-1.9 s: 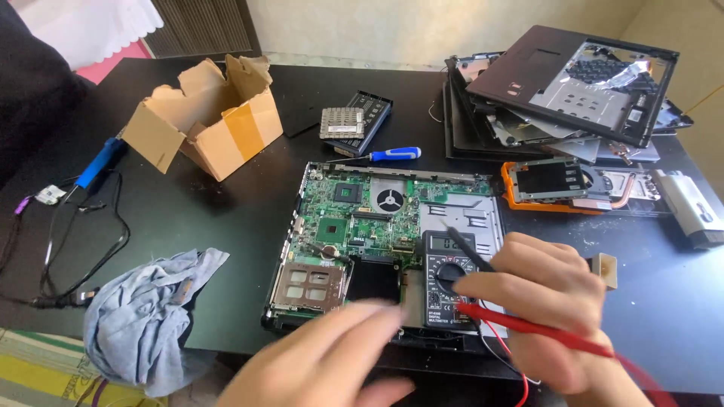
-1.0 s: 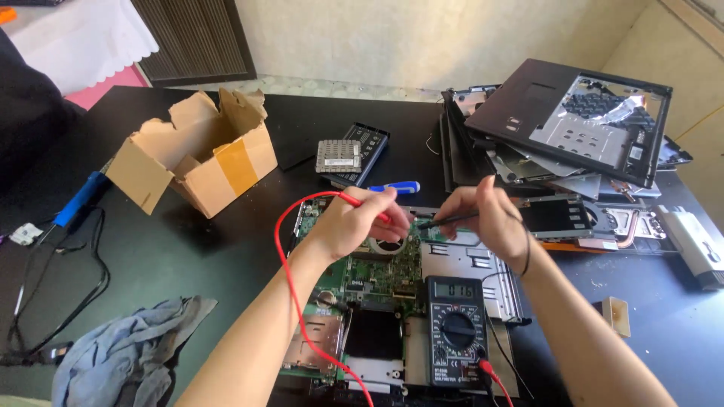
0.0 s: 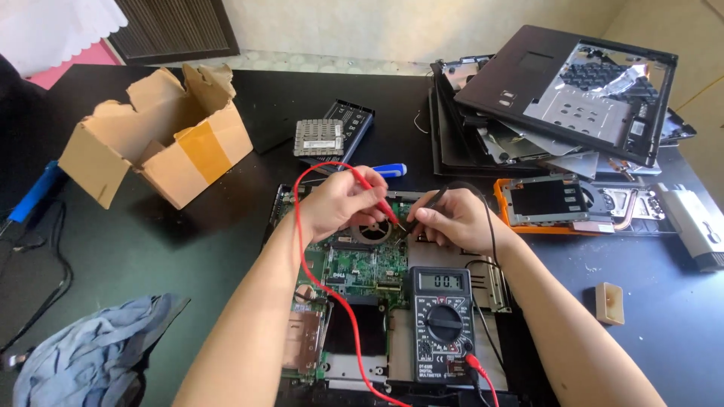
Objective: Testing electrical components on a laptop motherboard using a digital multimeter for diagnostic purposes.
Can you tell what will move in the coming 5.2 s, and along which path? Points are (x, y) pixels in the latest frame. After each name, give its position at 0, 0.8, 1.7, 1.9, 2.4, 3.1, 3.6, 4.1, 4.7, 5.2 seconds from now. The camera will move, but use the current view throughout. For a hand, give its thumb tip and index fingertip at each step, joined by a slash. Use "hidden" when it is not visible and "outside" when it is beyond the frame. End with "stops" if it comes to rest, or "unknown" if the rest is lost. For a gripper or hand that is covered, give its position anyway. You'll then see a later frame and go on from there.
red multimeter probe: (377, 198) (370, 212) (367, 173) (357, 212) (360, 222) stops
left hand: (388, 190)/(385, 192) (384, 182)/(384, 215) (352, 164)/(380, 167) (364, 204)/(371, 213) (364, 219)/(373, 225) stops

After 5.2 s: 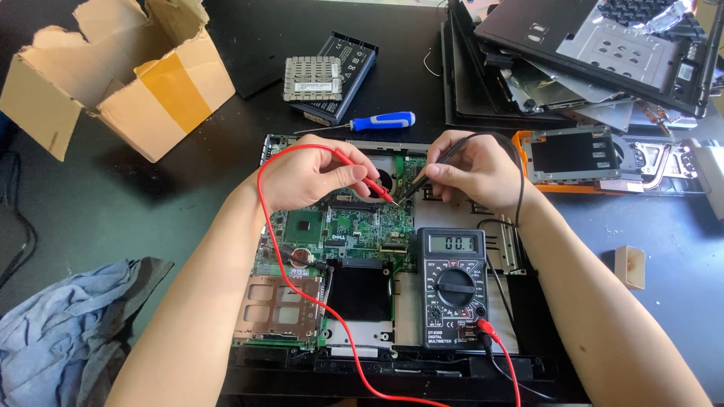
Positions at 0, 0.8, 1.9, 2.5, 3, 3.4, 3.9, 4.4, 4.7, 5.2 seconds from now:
red multimeter probe: (364, 177) (366, 184) (375, 193) (375, 194) (369, 157) (373, 165) stops
black multimeter probe: (433, 168) (435, 173) (438, 179) (438, 177) (447, 147) (446, 149) (447, 149) (452, 154) (452, 157) (449, 159)
left hand: (368, 170)/(379, 180) (372, 177)/(383, 184) (380, 192)/(394, 194) (381, 193)/(395, 194) (369, 155)/(384, 156) (371, 164)/(388, 162) (369, 169)/(386, 167) (366, 162)/(382, 162) stops
right hand: (423, 172)/(426, 171) (422, 180)/(425, 180) (425, 185)/(424, 183) (426, 183)/(427, 183) (434, 148)/(443, 136) (433, 151)/(442, 140) (432, 151)/(441, 143) (426, 166)/(434, 159) stops

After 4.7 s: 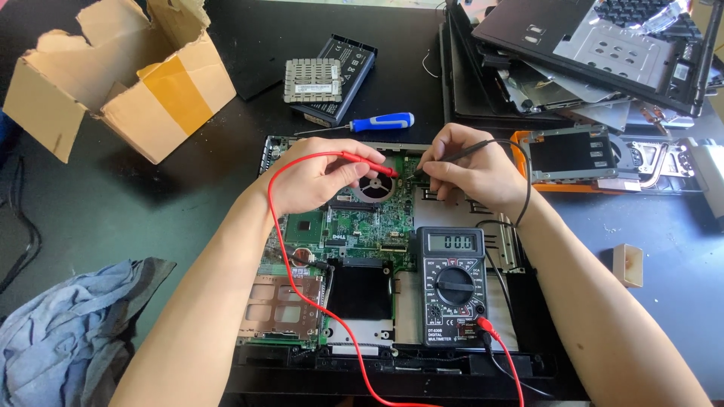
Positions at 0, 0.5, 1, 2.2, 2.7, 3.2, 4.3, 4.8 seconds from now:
red multimeter probe: (370, 164) (371, 164) (371, 165) (365, 188) (368, 194) (368, 195) (368, 190) (360, 174)
black multimeter probe: (450, 157) (447, 159) (448, 159) (417, 200) (418, 197) (416, 197) stops
left hand: (365, 163)/(382, 163) (366, 163)/(382, 163) (366, 163)/(383, 163) (379, 178)/(382, 189) (378, 183)/(385, 181) (377, 181)/(383, 181) (376, 178)/(380, 183) (370, 155)/(373, 166)
right hand: (423, 167)/(430, 162) (422, 169)/(429, 162) (423, 170)/(430, 164) (417, 194)/(398, 201) (405, 201)/(395, 206) (403, 199)/(396, 206) (406, 198)/(396, 205) (406, 194)/(393, 196)

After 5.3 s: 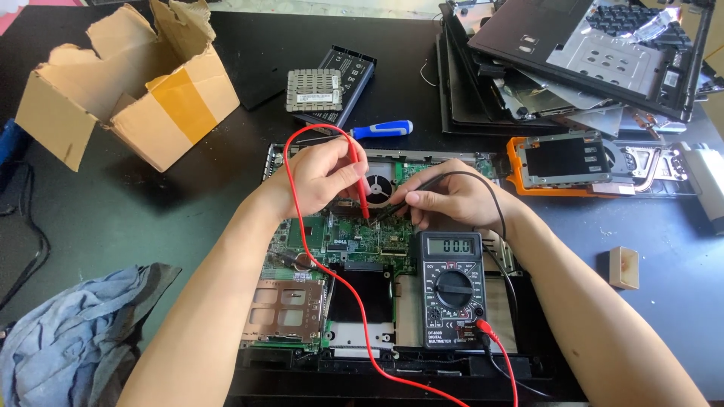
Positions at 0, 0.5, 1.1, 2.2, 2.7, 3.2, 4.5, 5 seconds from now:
red multimeter probe: (360, 181) (359, 181) (358, 179) (427, 167) (418, 154) (419, 153) (420, 164) (423, 183)
black multimeter probe: (412, 196) (411, 195) (411, 191) (441, 186) (429, 179) (433, 176) (439, 182) (440, 194)
left hand: (370, 166)/(372, 174) (368, 166)/(369, 174) (368, 168)/(368, 165) (405, 159)/(431, 103) unknown
right hand: (404, 198)/(393, 202) (404, 194)/(393, 200) (405, 190)/(394, 198) (443, 175)/(424, 187) (437, 165)/(415, 176) (436, 170)/(417, 179) (438, 171)/(421, 185) (438, 192)/(425, 210)

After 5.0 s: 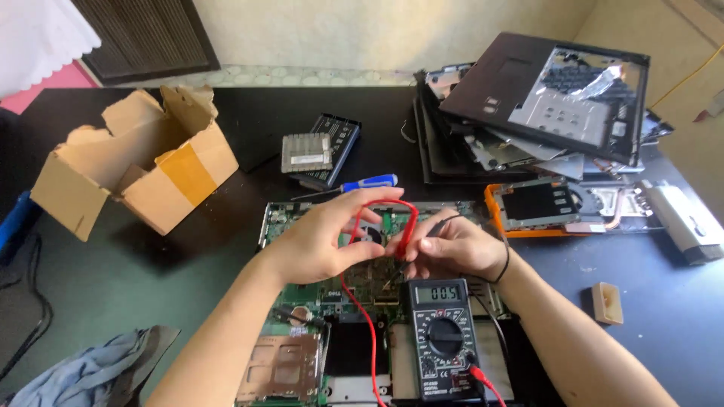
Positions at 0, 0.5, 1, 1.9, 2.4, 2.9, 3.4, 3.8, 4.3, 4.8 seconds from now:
red multimeter probe: (406, 235) (381, 247) (360, 212) (363, 240) stops
black multimeter probe: (423, 243) (415, 251) (408, 240) (407, 238) stops
left hand: (379, 240)/(395, 188) (397, 258)/(397, 249) (363, 235)/(368, 214) (369, 248)/(369, 227) (369, 244)/(368, 223) (370, 242)/(367, 221) (370, 242)/(365, 223) stops
right hand: (421, 242)/(411, 259) (405, 257)/(394, 270) (399, 233)/(391, 253) (398, 233)/(393, 251) (399, 232)/(394, 250) stops

